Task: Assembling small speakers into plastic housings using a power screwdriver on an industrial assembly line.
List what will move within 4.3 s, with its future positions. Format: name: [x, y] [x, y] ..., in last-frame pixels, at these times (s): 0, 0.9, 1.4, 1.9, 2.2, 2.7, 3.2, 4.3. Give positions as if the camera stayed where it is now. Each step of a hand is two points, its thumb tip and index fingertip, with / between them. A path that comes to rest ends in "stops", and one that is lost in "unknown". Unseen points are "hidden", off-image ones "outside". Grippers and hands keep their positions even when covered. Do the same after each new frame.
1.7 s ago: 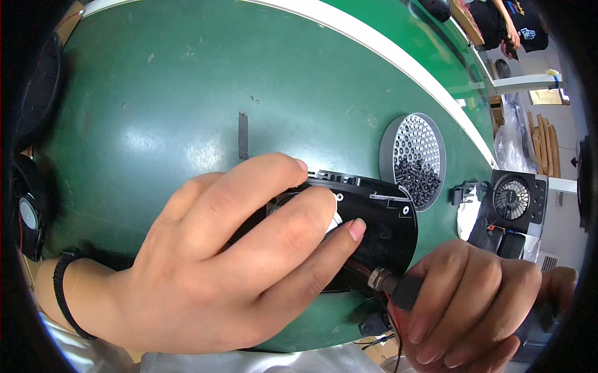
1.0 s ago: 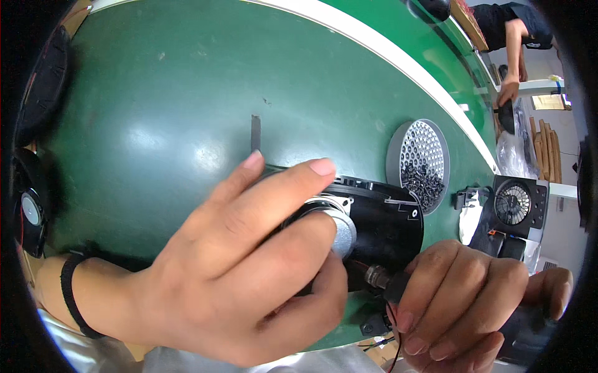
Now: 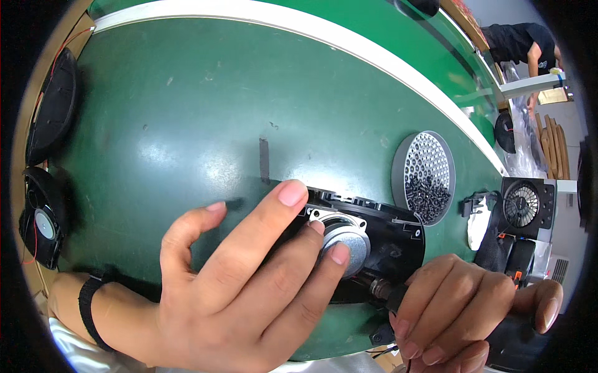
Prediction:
black power screwdriver: [469, 325] [458, 310] [459, 304] [456, 300] [456, 306] [503, 300] [482, 287] [527, 325]
black plastic housing with speaker: [335, 246] [322, 240] [322, 239] [320, 237] [323, 241] [323, 241] [320, 237] [326, 231]
left hand: [291, 283]/[315, 251] [297, 281]/[319, 240] [301, 273]/[324, 234] [296, 283]/[312, 236] [317, 279]/[331, 236] [300, 270]/[349, 230] [299, 286]/[339, 237] [351, 313]/[366, 290]

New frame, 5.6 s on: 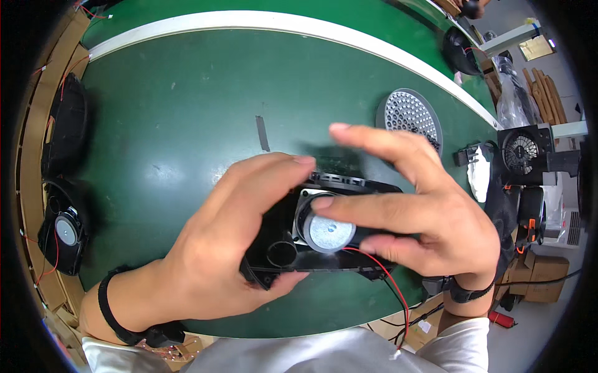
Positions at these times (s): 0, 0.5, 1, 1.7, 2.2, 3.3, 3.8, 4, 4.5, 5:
black power screwdriver: [570, 163] [570, 163] [570, 163] [570, 163] [570, 163] [555, 169] [537, 191] [525, 204] [458, 252] [415, 250]
left hand: [292, 267]/[304, 164] [297, 267]/[309, 166] [301, 272]/[312, 162] [302, 275]/[305, 157] [296, 278]/[292, 154] [284, 271]/[328, 228] [300, 263]/[324, 222] [300, 271]/[324, 228] [295, 280]/[318, 231] [302, 281]/[327, 230]
right hand: [370, 248]/[342, 205] [347, 241]/[323, 204] [346, 244]/[329, 202] [348, 256]/[341, 201] [346, 254]/[341, 200] unknown

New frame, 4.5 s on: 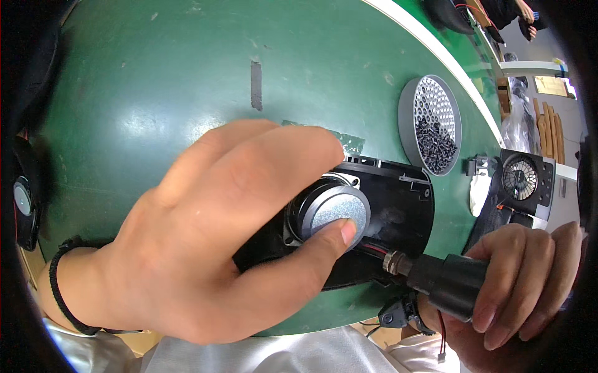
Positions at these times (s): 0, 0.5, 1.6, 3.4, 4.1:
black power screwdriver: [491, 294] [476, 301] [541, 218] [507, 269] [484, 262]
black plastic housing with speaker: [332, 224] [321, 222] [488, 258] [354, 161] [297, 166]
left hand: [277, 284]/[318, 229] [286, 286]/[331, 231] [248, 276]/[294, 229] [287, 238]/[345, 163] [299, 241]/[357, 158]

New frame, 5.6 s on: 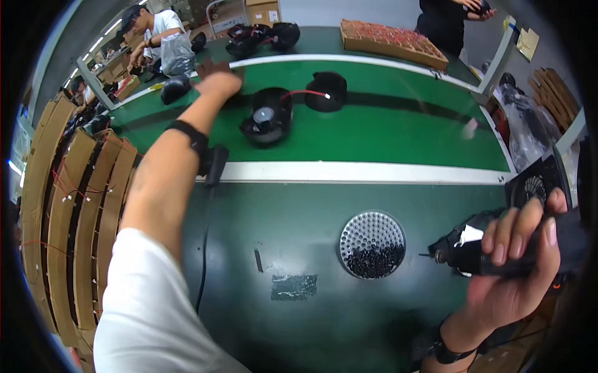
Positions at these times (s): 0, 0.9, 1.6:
black power screwdriver: [519, 252] [432, 199] [406, 211]
black plastic housing with speaker: [213, 71] [222, 144] hidden
black plastic housing with speaker: [267, 117] [288, 292] [296, 291]
left hand: [245, 67]/[220, 59] [261, 323]/[279, 282] [268, 322]/[286, 290]
right hand: [552, 234]/[546, 179] [411, 184]/[416, 161] [414, 190]/[404, 170]

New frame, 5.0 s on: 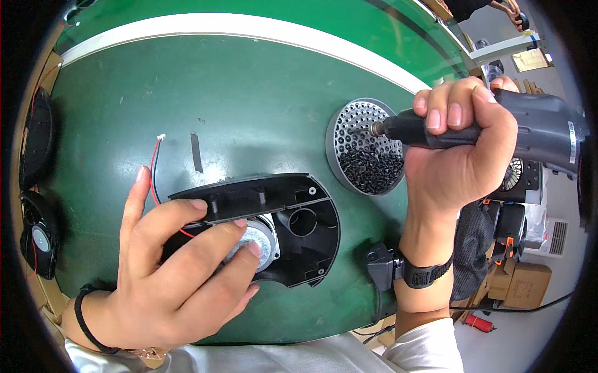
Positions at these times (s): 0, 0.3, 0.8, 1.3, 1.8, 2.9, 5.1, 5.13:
black power screwdriver: [486, 126] [504, 137] [512, 291] [507, 301] [484, 299] [373, 327] [550, 268] [552, 262]
black plastic housing with speaker: [252, 233] [250, 233] [237, 217] [242, 227] [248, 237] [249, 235] hidden hidden
black plastic housing with speaker: [39, 235] [39, 235] [39, 235] [39, 235] [39, 235] [39, 235] [103, 254] [121, 254]
left hand: [244, 292]/[238, 255] [251, 299]/[243, 261] [321, 279]/[329, 256] [323, 292]/[324, 275] [249, 300]/[259, 244] [258, 273]/[266, 242] [117, 285]/[81, 213] [133, 285]/[104, 209]
right hand: [492, 104]/[493, 82] [520, 113]/[510, 99] unknown

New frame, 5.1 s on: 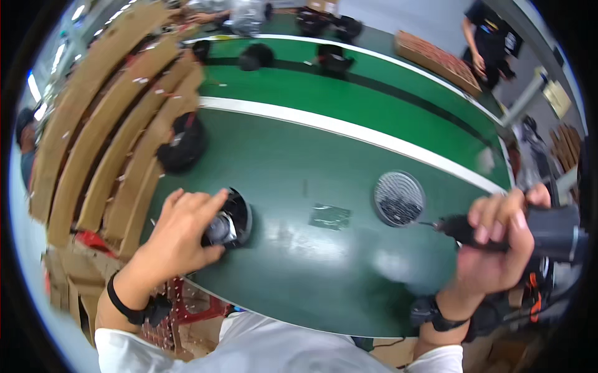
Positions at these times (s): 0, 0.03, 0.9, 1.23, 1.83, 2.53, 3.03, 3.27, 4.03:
black power screwdriver: [514, 231] [514, 226] [465, 158] [462, 161] [465, 237] [388, 208] [390, 202] [488, 193] [448, 160]
black plastic housing with speaker: [224, 222] [242, 223] [347, 188] [342, 199] [339, 201] [334, 193] [336, 202] [343, 191] [339, 191]
left hand: [214, 249]/[222, 193] [230, 252]/[245, 195] [325, 208]/[340, 176] [320, 218]/[333, 190] [317, 224]/[336, 197] [332, 216]/[352, 188] [316, 228]/[335, 200] [328, 232]/[327, 182] [295, 215]/[312, 194]
right hand: [524, 221]/[532, 190] [517, 211]/[527, 181] [441, 150]/[451, 135] [441, 152]/[451, 138] [497, 237]/[505, 243] [410, 220]/[408, 174] [399, 205]/[419, 176] [518, 183]/[519, 185] [438, 148]/[445, 129]

